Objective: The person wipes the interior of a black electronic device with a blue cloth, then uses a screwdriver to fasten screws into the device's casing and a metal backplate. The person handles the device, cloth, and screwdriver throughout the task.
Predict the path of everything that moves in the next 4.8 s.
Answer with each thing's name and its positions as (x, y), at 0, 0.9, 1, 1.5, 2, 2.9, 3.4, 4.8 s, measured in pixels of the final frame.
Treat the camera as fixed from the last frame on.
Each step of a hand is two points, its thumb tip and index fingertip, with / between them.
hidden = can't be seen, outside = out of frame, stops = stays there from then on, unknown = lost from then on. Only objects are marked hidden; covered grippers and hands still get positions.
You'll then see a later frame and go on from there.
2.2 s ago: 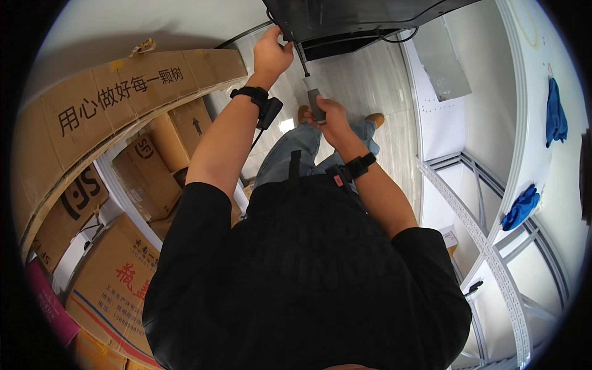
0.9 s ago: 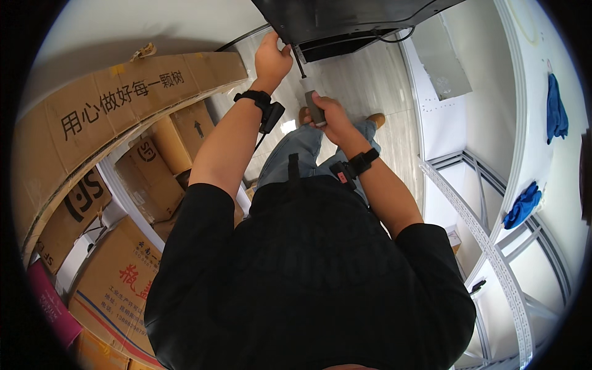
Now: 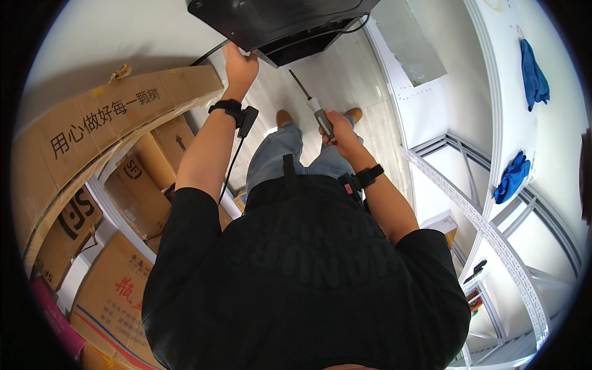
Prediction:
grey-handled screwdriver: (315, 105) (377, 80) (373, 75) (369, 67) (377, 73) (393, 65) (399, 70) (345, 27)
vented metal backplate: (407, 42) (407, 42) (407, 42) (407, 42) (407, 42) (407, 42) (409, 57) (384, 48)
small screw: hidden hidden hidden hidden (427, 87) (419, 92) (413, 83) hidden
left hand: (253, 50)/(240, 39) (382, 78)/(381, 77) (377, 74)/(377, 73) (376, 70)/(371, 70) (384, 74)/(382, 76) (400, 66)/(398, 65) (406, 72)/(404, 71) (355, 29)/(347, 19)
right hand: (329, 109)/(322, 120) (379, 99)/(376, 92) (387, 93)/(383, 91) (436, 87)/(435, 88) (427, 88)/(428, 90) (419, 93)/(418, 93) (415, 86)/(415, 84) (427, 55)/(426, 52)

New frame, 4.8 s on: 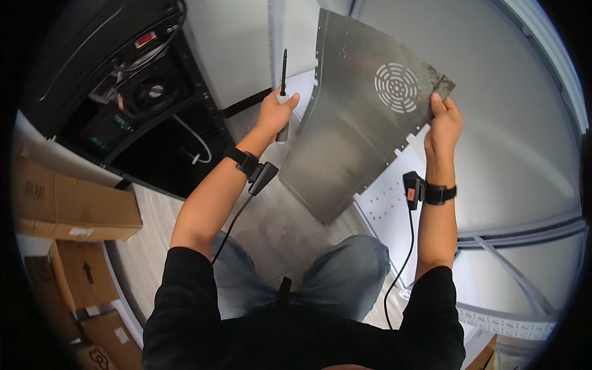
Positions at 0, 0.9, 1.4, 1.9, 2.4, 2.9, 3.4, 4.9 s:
grey-handled screwdriver: (283, 99) (171, 218) (137, 232) (133, 224) (130, 219) (125, 225) (124, 226) (128, 230)
vented metal backplate: (356, 116) (263, 147) (233, 154) (229, 152) (228, 152) (214, 152) (215, 142) (216, 164)
small screw: hidden hidden hidden hidden hidden (397, 105) (382, 68) hidden
left hand: (299, 95)/(286, 87) (175, 203)/(175, 207) (135, 217)/(139, 212) (131, 208)/(133, 203) (128, 202)/(130, 199) (122, 207)/(125, 202) (122, 207)/(124, 202) (125, 212)/(126, 206)
right hand: (434, 93)/(429, 88) (427, 67)/(406, 49) (385, 61)/(399, 30) (275, 176)/(278, 112) (302, 175)/(308, 123) (407, 112)/(400, 100) (385, 83)/(381, 72) (371, 61)/(379, 57)

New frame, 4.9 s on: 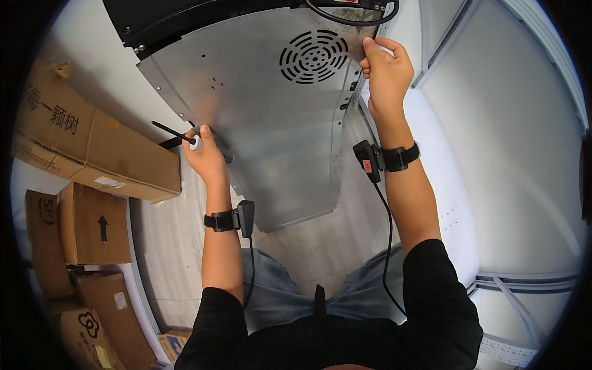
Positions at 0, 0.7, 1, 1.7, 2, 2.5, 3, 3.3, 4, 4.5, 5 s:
grey-handled screwdriver: (196, 142) (320, 148) (380, 134) (455, 189) (449, 202) (446, 191) (451, 165) (442, 142) (354, 112) (356, 105) (357, 102)
vented metal backplate: (273, 116) (269, 117) (269, 117) (269, 117) (269, 117) (269, 117) (269, 117) (269, 117) (336, 139) (331, 141) (333, 148)
small screw: hidden hidden hidden hidden (429, 187) (427, 178) (361, 178) (301, 175) hidden hidden (267, 93)
left hand: (203, 123)/(199, 127) (326, 144)/(327, 146) (382, 124)/(388, 132) (428, 182)/(427, 180) (428, 189)/(427, 185) (428, 178)/(426, 179) (361, 178)/(356, 180) (298, 178)/(300, 176) (286, 183)/(289, 178) (276, 180)/(278, 177) (264, 102)/(258, 92)
right hand: (366, 40)/(372, 42) (350, 143)/(349, 135) (384, 150)/(380, 135) (454, 191)/(450, 191) (448, 204)/(444, 205) (444, 194)/(441, 193) (451, 181)/(450, 175) (450, 162)/(448, 144) (370, 127)/(368, 114) (366, 120)/(366, 106) (369, 118)/(367, 109)

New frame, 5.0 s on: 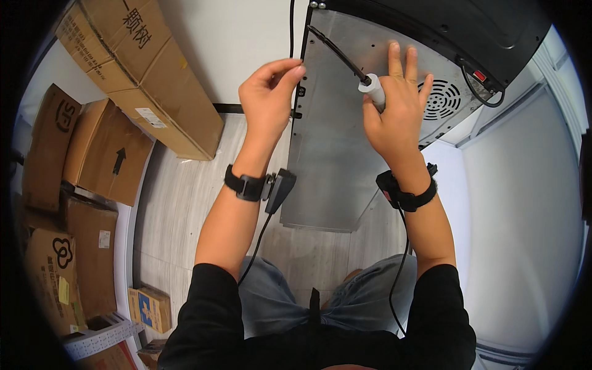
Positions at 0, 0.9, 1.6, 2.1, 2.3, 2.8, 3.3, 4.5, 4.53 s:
grey-handled screwdriver: (370, 84) (370, 85) (375, 141) (456, 174) (467, 177) (467, 166) (467, 163) (475, 152) (476, 155)
vented metal backplate: (344, 125) (342, 125) (364, 116) stops
small screw: (302, 63) (317, 41) hidden hidden hidden hidden hidden hidden hidden
left hand: (299, 69)/(295, 61) (310, 48)/(305, 41) (310, 46)/(295, 36) (390, 113)/(392, 109) (452, 123)/(456, 132) (459, 112)/(463, 115) (459, 111)/(461, 113) (462, 111)/(467, 120) (463, 112)/(468, 121)
right hand: (378, 99)/(377, 91) (378, 100)/(378, 93) (374, 167)/(379, 143) (460, 206)/(473, 185) (464, 211)/(480, 198) (462, 197)/(478, 193) (463, 196)/(479, 190) (476, 198)/(499, 193) (476, 198)/(498, 194)

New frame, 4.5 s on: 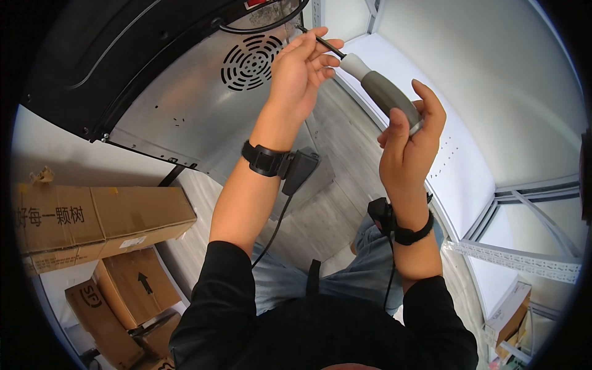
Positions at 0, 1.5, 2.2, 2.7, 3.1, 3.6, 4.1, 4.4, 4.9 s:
grey-handled screwdriver: (354, 66) (342, 79) (315, 99) (193, 189) (186, 189) (181, 194) (182, 200) (182, 199) (181, 204)
left hand: (309, 34)/(325, 35) (319, 37)/(315, 30) (255, 67)/(274, 58) (149, 148)/(165, 123) (147, 146)/(164, 124) (147, 146)/(160, 131) (147, 147)/(161, 140) (150, 152)/(161, 147) (149, 152)/(162, 146)
right hand: (387, 113)/(413, 88) (362, 117)/(380, 123) (352, 142)/(375, 123) (229, 240)/(215, 231) (218, 242)/(206, 230) (211, 249)/(200, 240) (222, 255)/(200, 258) (218, 264)/(196, 249) (207, 271)/(194, 245)

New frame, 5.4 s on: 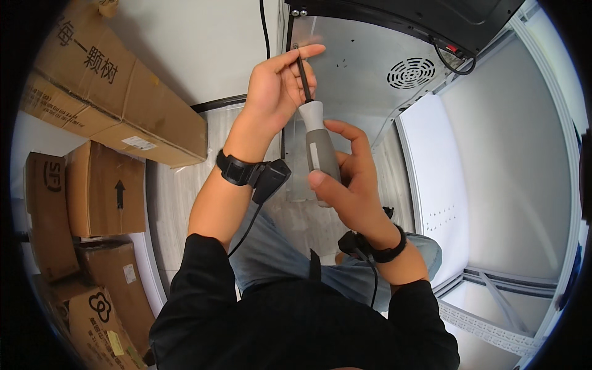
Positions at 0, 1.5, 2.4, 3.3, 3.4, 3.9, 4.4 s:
grey-handled screwdriver: (313, 117) (437, 171) (435, 218) (419, 172) (415, 168) (400, 153) (408, 120)
small screw: hidden hidden (435, 188) (407, 142) (400, 140) (373, 131) (370, 101)
left hand: (292, 50)/(321, 51) (418, 147)/(418, 156) (435, 186)/(434, 185) (404, 140)/(407, 142) (397, 138)/(401, 139) (369, 129)/(374, 131) (367, 99)/(371, 101)
right hand: (310, 176)/(326, 127) (445, 179)/(440, 173) (436, 224)/(433, 222) (423, 179)/(421, 174) (421, 175)/(419, 169) (408, 160)/(405, 154) (423, 133)/(423, 122)

